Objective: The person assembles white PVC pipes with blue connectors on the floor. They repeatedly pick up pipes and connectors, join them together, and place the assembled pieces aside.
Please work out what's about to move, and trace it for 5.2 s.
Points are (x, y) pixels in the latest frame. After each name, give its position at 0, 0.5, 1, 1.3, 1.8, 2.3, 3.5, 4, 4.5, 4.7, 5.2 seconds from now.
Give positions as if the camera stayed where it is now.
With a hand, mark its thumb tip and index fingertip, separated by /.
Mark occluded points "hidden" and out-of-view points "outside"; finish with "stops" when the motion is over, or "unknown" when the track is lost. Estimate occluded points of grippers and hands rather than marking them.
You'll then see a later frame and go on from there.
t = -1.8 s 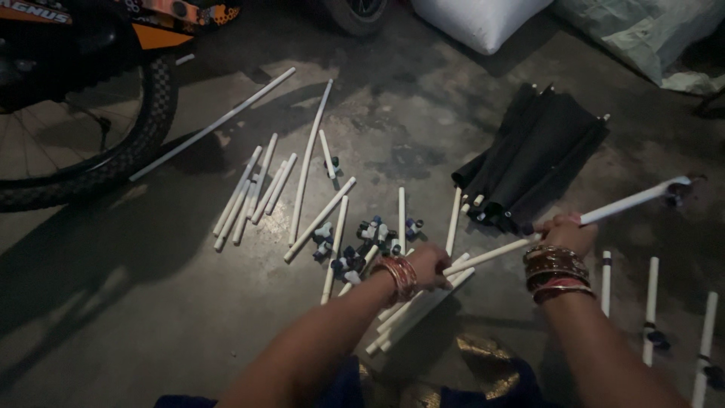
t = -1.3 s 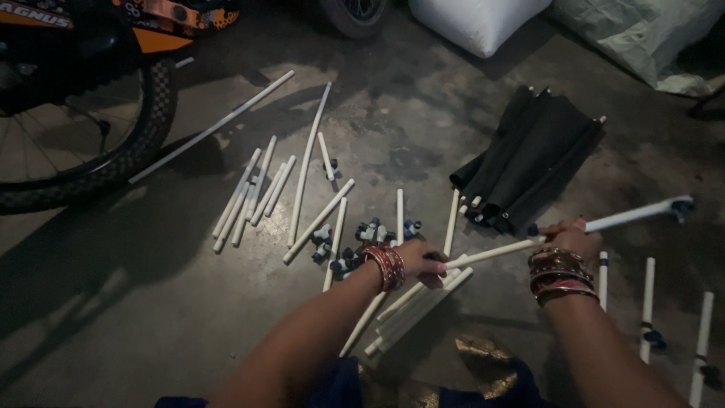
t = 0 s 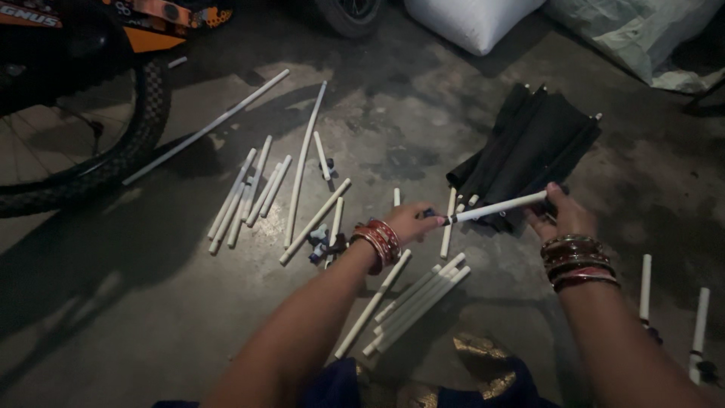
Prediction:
white pipe assembly with blue connectors: (444, 221) (434, 225) (451, 230) (462, 234) (547, 248) (537, 249) (513, 281) (517, 282) (532, 293) (536, 284) (517, 290)
short white pipe: (397, 199) (397, 199) (397, 199) (397, 199) (397, 199) (389, 211) (381, 170) (381, 178) (384, 177) (383, 176) (393, 162)
left hand: (441, 221)/(437, 222) (430, 220)/(432, 225) (450, 227)/(449, 232) (465, 234)/(459, 237) (424, 217)/(416, 211) (405, 247)/(403, 242) (413, 187)/(415, 188) (413, 189)/(412, 190) (417, 193)/(417, 195) (416, 194)/(416, 194) (421, 180)/(413, 177)
right hand: (555, 184)/(547, 188) (558, 189)/(553, 168) (581, 199)/(571, 191) (580, 199)/(561, 193) (585, 190)/(583, 176) (536, 189)/(536, 165) (461, 242)/(457, 248) (462, 237)/(456, 241) (463, 240)/(463, 241) (463, 239)/(464, 238) (462, 230)/(458, 233)

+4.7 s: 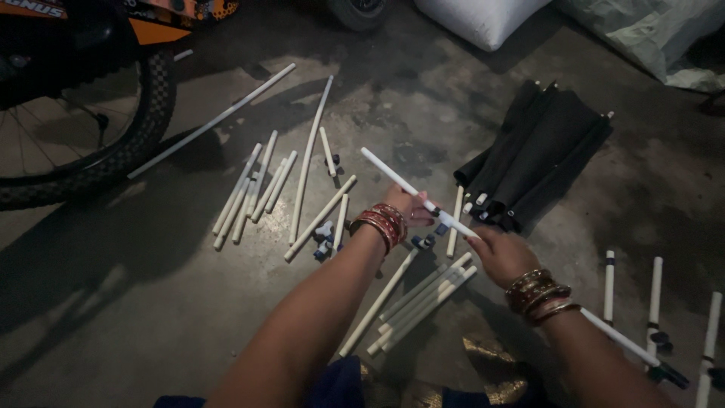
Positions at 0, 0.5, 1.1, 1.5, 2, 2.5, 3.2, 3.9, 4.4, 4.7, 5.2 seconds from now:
white pipe assembly with blue connectors: (544, 286) (524, 291) (553, 285) (549, 288) (553, 291) (553, 285) (538, 298) (535, 305) (552, 307) (550, 309) (557, 310)
short white pipe: (395, 177) (402, 160) (406, 173) (414, 173) (402, 182) (397, 192) (412, 186) (414, 192) (420, 201) (471, 303) (471, 303)
left hand: (424, 192)/(423, 192) (429, 178)/(421, 175) (424, 184)/(422, 185) (429, 185)/(426, 185) (420, 193)/(419, 196) (413, 196)/(415, 202) (426, 196)/(428, 202) (437, 198)/(426, 213) (409, 198)/(404, 203) (386, 213)/(382, 213) (287, 219)/(288, 219)
right hand: (470, 238)/(471, 238) (469, 230)/(466, 233) (481, 233)/(473, 241) (486, 234)/(472, 247) (470, 237)/(471, 253) (469, 236)/(471, 256) (467, 244)/(469, 241) (450, 245)/(454, 237) (455, 242)/(465, 231) (457, 247)/(467, 235) (460, 251)/(470, 238)

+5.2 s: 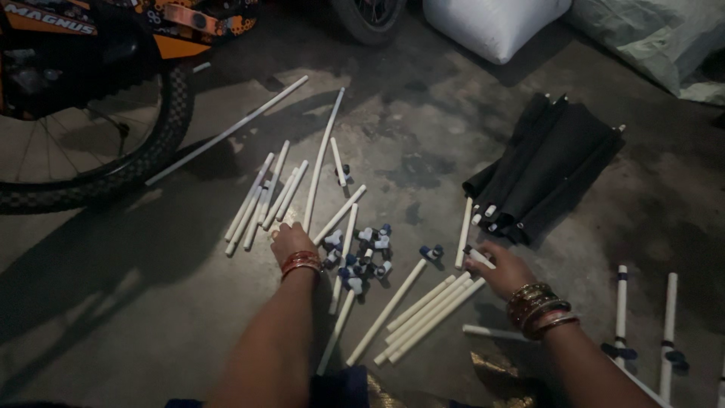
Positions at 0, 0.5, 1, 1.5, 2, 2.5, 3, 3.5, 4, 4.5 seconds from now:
white pipe assembly with blue connectors: (566, 324) (551, 319) (554, 308) (548, 312) (555, 318) (549, 311) (551, 311) (529, 299) (519, 300) (499, 243)
short white pipe: (255, 218) (255, 218) (255, 218) (276, 224) (337, 205) (404, 211) (410, 205) (418, 197) (421, 198) (376, 170)
medium white pipe: (249, 196) (249, 196) (256, 191) (258, 213) (267, 227) stops
left hand: (296, 230)/(297, 230) (333, 233)/(330, 232) (262, 226)/(249, 214) (268, 242)/(268, 249) (360, 214)/(358, 209) (430, 217)/(428, 218) (441, 221)/(436, 220) (430, 208)/(432, 205) (427, 200)/(433, 196) (387, 180)/(387, 177)
right hand: (468, 264)/(478, 251) (458, 262)/(464, 256) (457, 254)/(462, 248) (449, 258)/(455, 250) (447, 255)/(456, 242) (455, 248)/(462, 238) (455, 249)/(458, 241) (460, 239)/(454, 246) (467, 231)/(452, 249) (494, 247)/(498, 247)

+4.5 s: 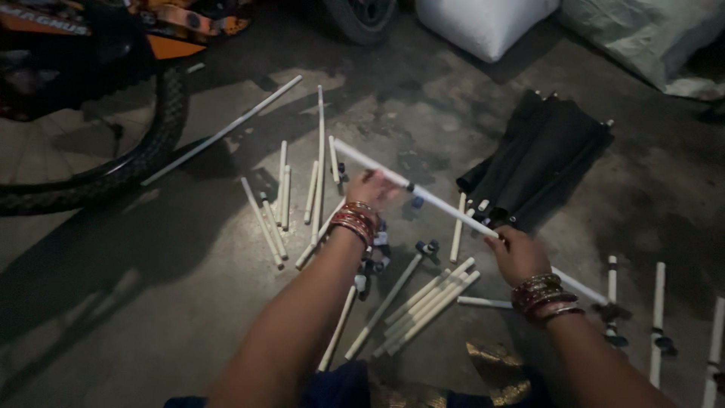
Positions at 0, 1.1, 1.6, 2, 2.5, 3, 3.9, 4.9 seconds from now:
white pipe assembly with blue connectors: (493, 235) (571, 288) (578, 284) stops
white pipe assembly with blue connectors: (612, 323) (612, 323) (612, 323) (621, 313) (511, 253) (485, 254) (494, 262) (477, 264)
short white pipe: (487, 303) (487, 303) (490, 278) (480, 252) (415, 219) (380, 206) (415, 227) (415, 227)
short white pipe: (372, 164) (581, 191) stops
left hand: (382, 174)/(382, 172) (470, 295)/(479, 295) (453, 291)/(462, 287) (451, 278)/(454, 267) (405, 247)/(401, 240) (389, 231)/(384, 225) (362, 226)/(366, 217) (377, 218)/(376, 216)
right hand: (489, 239)/(493, 240) (576, 294)/(571, 291) (598, 371)/(609, 358) (597, 323)/(615, 324) (499, 259)/(510, 254) (481, 261)/(490, 255) (479, 269)/(492, 266) (467, 270)/(476, 269)

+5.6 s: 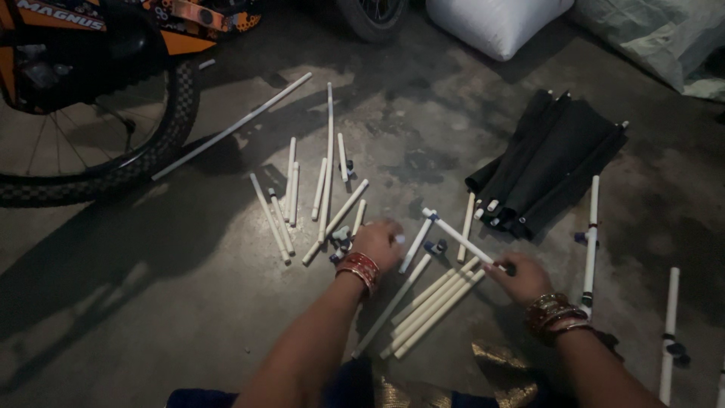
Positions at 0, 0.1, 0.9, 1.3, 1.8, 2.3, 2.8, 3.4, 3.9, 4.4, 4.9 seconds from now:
white pipe assembly with blue connectors: (497, 265) (502, 268) (510, 274) (510, 275) (494, 271) (494, 269) (488, 263) (496, 267) (494, 270) (497, 273) (495, 280)
short white pipe: (416, 244) (416, 244) (416, 244) (416, 244) (416, 244) (416, 244) (416, 244) (416, 244) (405, 217) (432, 228) (389, 194)
blue and white connector: (435, 247) (435, 247) (435, 247) (422, 233) (409, 219) (407, 218) (408, 219) (443, 206) (441, 208) (448, 211) (437, 225)
left hand: (396, 245)/(398, 236) (397, 261)/(397, 253) (421, 247)/(424, 243) (425, 234)/(428, 232) (404, 216)/(397, 208) (407, 211)/(400, 204) (408, 210)/(406, 203) (407, 240)/(410, 235) (395, 230)/(396, 224) (420, 252)/(424, 248) (406, 212)/(404, 209)
right hand: (487, 268)/(496, 273) (489, 270)/(501, 273) (498, 275)/(511, 280) (499, 277)/(512, 281) (484, 274)/(493, 271) (482, 272)/(491, 270) (476, 265)/(487, 268) (487, 266)/(488, 265) (489, 269)/(485, 270) (493, 274)/(489, 260) (490, 279)/(482, 271)

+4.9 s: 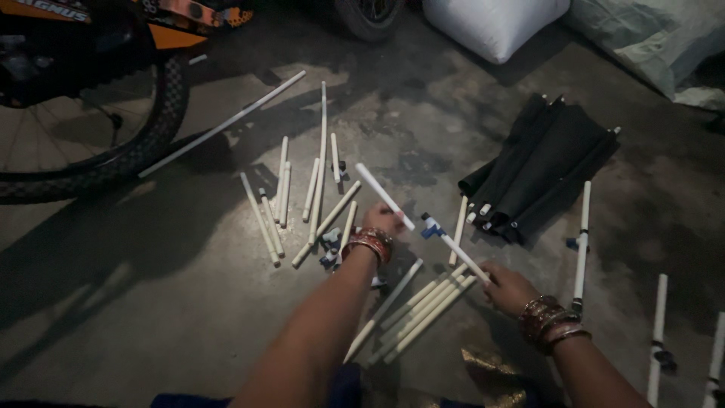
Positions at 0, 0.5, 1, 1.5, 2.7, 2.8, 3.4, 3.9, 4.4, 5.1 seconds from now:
white pipe assembly with blue connectors: (489, 282) (486, 279) (484, 274) (477, 276) (597, 317) (594, 322) (582, 323) stops
white pipe assembly with blue connectors: (657, 346) (657, 346) (657, 346) (657, 346) (657, 346) (657, 346) (657, 346) (642, 339) (586, 256) (443, 240)
short white pipe: (384, 196) (374, 194) (384, 185) (386, 185) (622, 204) (609, 211) (611, 218) stops
blue and white connector: (432, 227) (427, 226) (425, 226) (424, 228) (609, 250) (602, 252) stops
left hand: (401, 213)/(398, 211) (401, 200)/(401, 199) (408, 203)/(406, 202) (410, 202)/(409, 204) (420, 221)/(417, 218) (419, 222)/(416, 219) (422, 224)/(420, 221) (418, 221)/(416, 217) (404, 217)/(401, 214) (375, 194)/(370, 192)
right hand: (484, 281)/(476, 273) (480, 278)/(472, 269) (475, 275)/(474, 273) (473, 277)/(465, 278) (584, 317)/(590, 312) (582, 315)/(590, 312) (603, 354)/(612, 348) (601, 370)/(610, 374) (576, 294)/(595, 282) (461, 259)/(463, 230)

